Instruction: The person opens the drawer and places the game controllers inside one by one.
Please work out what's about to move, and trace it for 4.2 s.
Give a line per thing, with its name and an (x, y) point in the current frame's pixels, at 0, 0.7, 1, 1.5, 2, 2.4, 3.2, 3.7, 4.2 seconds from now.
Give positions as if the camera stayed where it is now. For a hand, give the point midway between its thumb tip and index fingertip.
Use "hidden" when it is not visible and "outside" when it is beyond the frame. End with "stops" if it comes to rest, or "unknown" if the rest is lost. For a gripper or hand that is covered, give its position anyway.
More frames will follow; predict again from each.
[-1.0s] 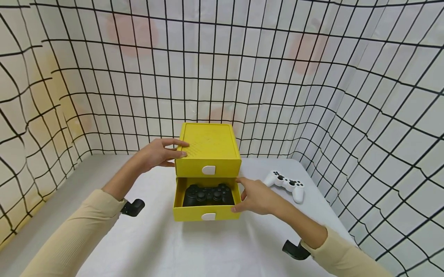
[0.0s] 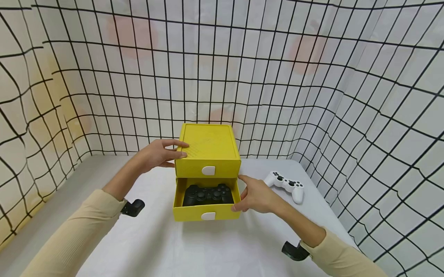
yellow drawer with white handle: (207, 208) (207, 201) (207, 196) (207, 190) (207, 186) stops
black game controller: (208, 195) (208, 189) (207, 185) hidden hidden hidden hidden hidden hidden
right hand: (237, 190) (236, 187) (236, 185) (235, 179) (235, 177) (234, 176) (237, 179) (234, 189) (223, 197)

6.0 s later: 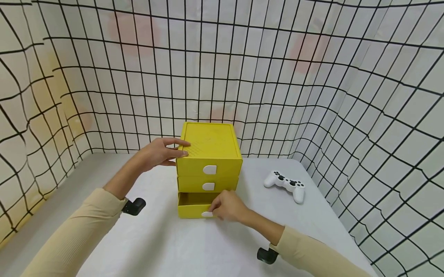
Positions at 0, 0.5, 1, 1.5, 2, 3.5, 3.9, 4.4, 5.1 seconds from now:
yellow drawer with white handle: (206, 207) (207, 214) stops
right hand: (215, 211) (216, 222) (217, 226) (215, 232) (233, 205) (292, 174) (294, 178) (293, 181) (292, 183)

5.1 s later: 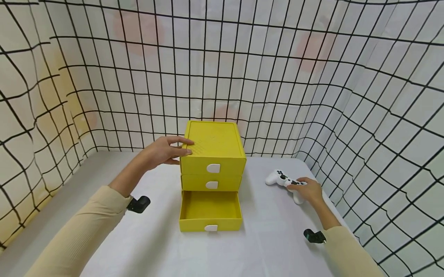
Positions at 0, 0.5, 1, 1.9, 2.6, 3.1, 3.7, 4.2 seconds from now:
white game controller: (287, 182) (285, 182) (278, 184) (245, 196) (222, 199) (215, 202) (212, 204) (212, 205)
right hand: (296, 183) (293, 183) (285, 183) (252, 194) (230, 197) (224, 200) (222, 203) (221, 205)

